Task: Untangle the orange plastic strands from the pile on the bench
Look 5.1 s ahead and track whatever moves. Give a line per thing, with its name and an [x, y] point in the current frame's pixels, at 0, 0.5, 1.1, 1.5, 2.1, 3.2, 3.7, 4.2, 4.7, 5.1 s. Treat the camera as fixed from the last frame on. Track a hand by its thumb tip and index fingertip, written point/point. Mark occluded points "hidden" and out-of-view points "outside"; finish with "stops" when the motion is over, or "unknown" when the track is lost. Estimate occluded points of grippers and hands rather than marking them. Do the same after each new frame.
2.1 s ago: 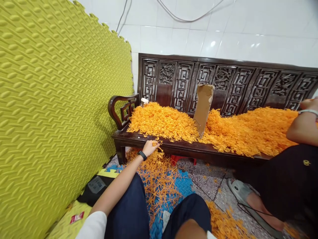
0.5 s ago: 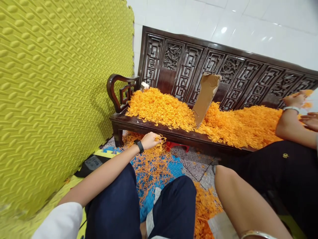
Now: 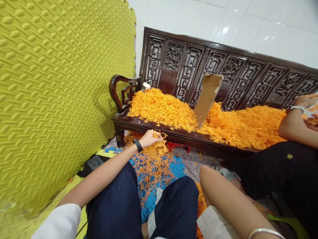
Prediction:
tangled bunch of orange plastic strands: [160, 145] [160, 144] [148, 153] [151, 157] [126, 172] [141, 182] [150, 193] [151, 192] [149, 180] [145, 170]
left hand: [164, 140]/[162, 142] [161, 135]/[160, 135] [158, 149]/[153, 145] [160, 162]/[153, 156] [141, 171]/[134, 170] [152, 199]/[157, 169] [158, 208]/[166, 196] [162, 195]/[152, 204] [155, 186]/[147, 193] [149, 177]/[138, 184]

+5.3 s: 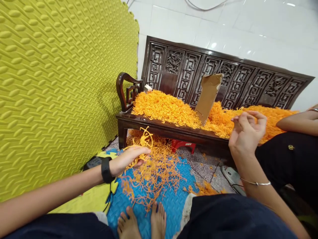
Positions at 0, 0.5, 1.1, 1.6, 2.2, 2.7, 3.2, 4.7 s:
tangled bunch of orange plastic strands: [143, 154] [145, 162] [165, 174] [171, 157] [169, 159] [163, 165] [168, 157] [151, 174]
left hand: [153, 150]/[147, 159] [154, 153]/[150, 161] [175, 177]/[165, 180] [175, 155]/[164, 164] [173, 162]/[163, 170] [173, 154]/[163, 162] [176, 149]/[166, 160] [164, 161]/[153, 169]
right hand: [242, 114]/[251, 115] [174, 107]/[177, 98] [170, 150]/[164, 140] [187, 147]/[177, 139] [180, 152]/[176, 150] [179, 133]/[178, 138] [185, 127]/[183, 131] [171, 139]/[161, 131]

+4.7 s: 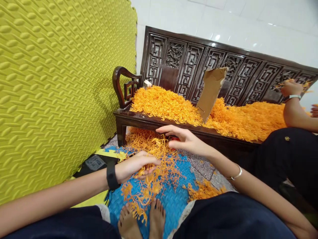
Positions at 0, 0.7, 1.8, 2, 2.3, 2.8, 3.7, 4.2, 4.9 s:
tangled bunch of orange plastic strands: [148, 178] [152, 168] [151, 173] [150, 173] [148, 183] [151, 176] [168, 175] [164, 172] [161, 159]
left hand: [163, 163]/[150, 173] [162, 164]/[149, 174] [164, 160]/[150, 171] [164, 161]/[150, 172] [167, 174]/[152, 183] [168, 168]/[151, 180] [179, 176]/[158, 191] [178, 167]/[159, 181] [167, 138]/[184, 149]
right hand: [170, 140]/[159, 130] [178, 136]/[174, 137] [182, 141]/[177, 134] [180, 133]/[177, 132] [168, 174]/[156, 150] [167, 143]/[166, 148] outside/[306, 57] [195, 118]/[200, 103] [160, 166]/[163, 143]

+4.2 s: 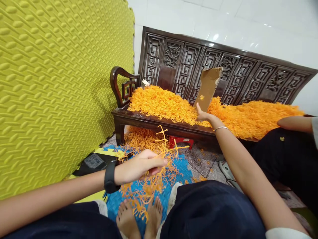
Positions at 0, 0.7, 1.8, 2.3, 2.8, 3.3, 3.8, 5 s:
tangled bunch of orange plastic strands: [157, 166] [154, 154] [149, 150] [152, 169] [147, 154] [142, 142] [139, 144] [141, 154]
left hand: [169, 161]/[151, 174] [159, 135]/[175, 145] [157, 143]/[154, 147] [164, 166]/[158, 175] [151, 139]/[153, 149] [139, 119]/[148, 129] [144, 123]/[156, 126] [133, 123]/[121, 138]
right hand: [191, 117]/[196, 102] [153, 160]/[156, 140] [160, 163]/[166, 165] [177, 160]/[182, 164] [228, 105]/[235, 97] [184, 109]/[182, 107] [144, 152]/[147, 139] [180, 120]/[182, 114]

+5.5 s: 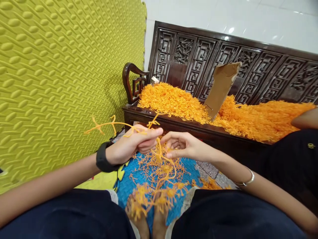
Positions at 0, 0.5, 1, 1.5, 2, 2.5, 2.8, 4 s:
tangled bunch of orange plastic strands: [157, 159] [160, 142] [172, 143] [172, 144] [159, 137] [156, 155] [163, 145] [162, 145]
left hand: [162, 130]/[139, 147] [157, 133]/[138, 147] [168, 141]/[149, 153] [160, 139]/[140, 151] [166, 132]/[146, 147] [180, 153]/[161, 162] [176, 158]/[171, 158] [172, 144]/[169, 161]
right hand: [167, 159]/[161, 147] [197, 134]/[200, 133] [211, 133]/[218, 134] [217, 131]/[224, 133] [212, 109]/[216, 101] [159, 143]/[154, 147] [173, 130]/[173, 125] [177, 136]/[177, 135]

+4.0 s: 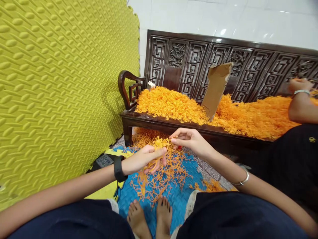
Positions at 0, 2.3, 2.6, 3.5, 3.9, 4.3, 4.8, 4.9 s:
tangled bunch of orange plastic strands: [158, 150] [158, 154] [159, 156] [158, 152] [159, 144] [144, 146] [152, 154] [151, 154]
left hand: [168, 149]/[166, 167] [170, 152]/[159, 167] [170, 154]/[158, 170] [165, 152]/[155, 167] [163, 145]/[152, 159] [153, 146]/[140, 158] [159, 155]/[147, 168] [159, 156]/[146, 168]
right hand: [172, 141]/[173, 139] [183, 127]/[183, 120] [178, 131]/[170, 131] [180, 145]/[174, 135] [184, 132]/[184, 134] unknown

